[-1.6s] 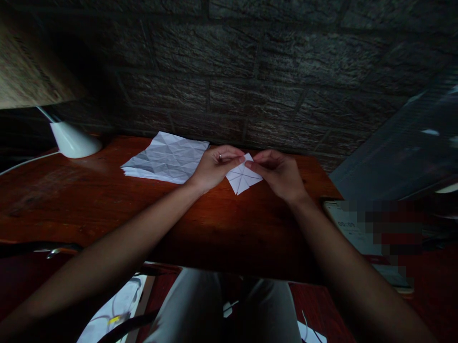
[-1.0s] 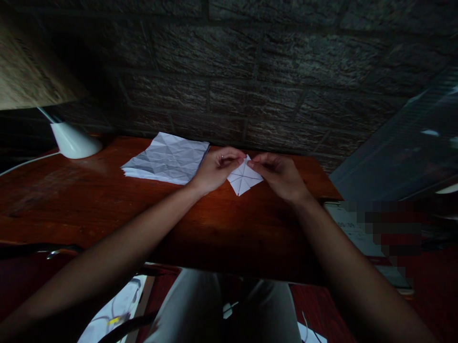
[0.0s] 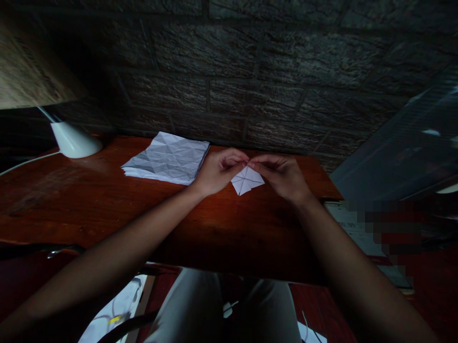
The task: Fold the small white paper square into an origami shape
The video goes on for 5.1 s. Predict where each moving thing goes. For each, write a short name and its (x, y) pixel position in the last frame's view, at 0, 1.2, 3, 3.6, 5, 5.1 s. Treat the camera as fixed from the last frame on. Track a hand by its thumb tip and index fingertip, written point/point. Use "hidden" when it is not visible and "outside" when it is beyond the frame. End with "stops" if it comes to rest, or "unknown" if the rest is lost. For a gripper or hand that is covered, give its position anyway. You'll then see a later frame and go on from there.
right hand: (245, 164)/(246, 163) (246, 161)/(254, 155) unknown

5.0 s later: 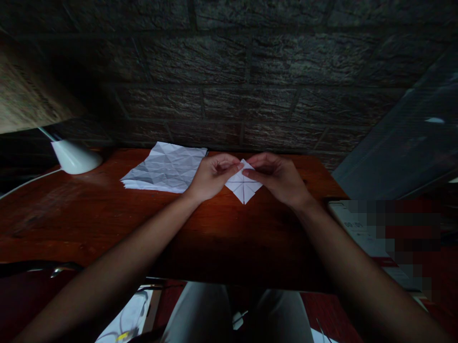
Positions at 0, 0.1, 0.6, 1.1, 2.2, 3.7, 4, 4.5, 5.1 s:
left hand: (244, 165)/(240, 165) (244, 165)/(241, 166) (245, 166)/(242, 166) (242, 170)/(246, 167) (248, 172)/(251, 168) (248, 171)/(246, 168) (247, 170)/(245, 168) (246, 171)/(245, 170) (245, 162)/(244, 172)
right hand: (240, 172)/(246, 164) (240, 173)/(245, 163) (240, 173)/(245, 172) (241, 174)/(246, 174) (242, 174)/(258, 163) (240, 176)/(250, 166) stops

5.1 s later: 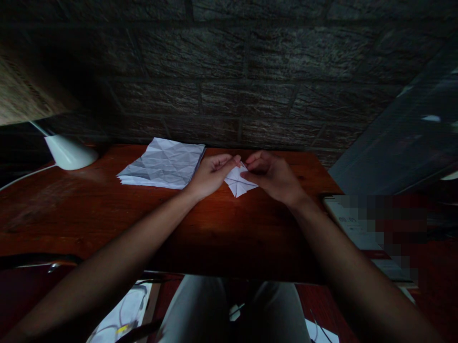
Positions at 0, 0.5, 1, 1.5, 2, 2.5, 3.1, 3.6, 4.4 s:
left hand: (242, 159)/(241, 169) (242, 166)/(242, 154) (241, 161)/(240, 157) (244, 163)/(242, 160) (246, 169)/(242, 167) (245, 168)/(243, 167) (246, 169)/(239, 167) (245, 169)/(243, 169) (246, 170)/(244, 169)
right hand: (239, 175)/(246, 164) (240, 171)/(248, 162) (243, 163)/(244, 162) (243, 164)/(246, 164) stops

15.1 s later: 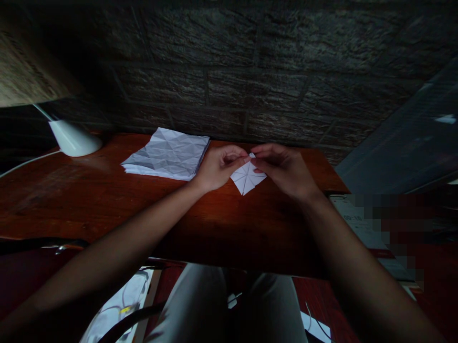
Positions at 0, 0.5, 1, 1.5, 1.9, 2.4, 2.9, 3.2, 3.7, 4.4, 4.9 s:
small folded white paper square: (248, 174) (246, 177) (246, 171) (248, 167) (247, 159) (245, 157) (244, 150) (246, 149) (242, 150) (241, 154) (241, 156)
left hand: (253, 159)/(248, 160) (253, 160)/(250, 161) (254, 164)/(250, 151) (253, 167)/(251, 155) (251, 157)/(247, 148) (252, 156)/(248, 148) (248, 149)/(244, 140) (247, 149)/(244, 139) (248, 152)/(244, 142) (250, 155)/(246, 147) (252, 155)/(240, 138)
right hand: (247, 159)/(249, 153) (247, 158)/(248, 158) (251, 150)/(253, 156) (255, 146)/(257, 150) (260, 142)/(258, 148) (257, 145)/(257, 148) (259, 145)/(260, 146) (261, 144)/(261, 146) (258, 146)/(258, 146) (253, 150)/(252, 147) (252, 152)/(252, 148)

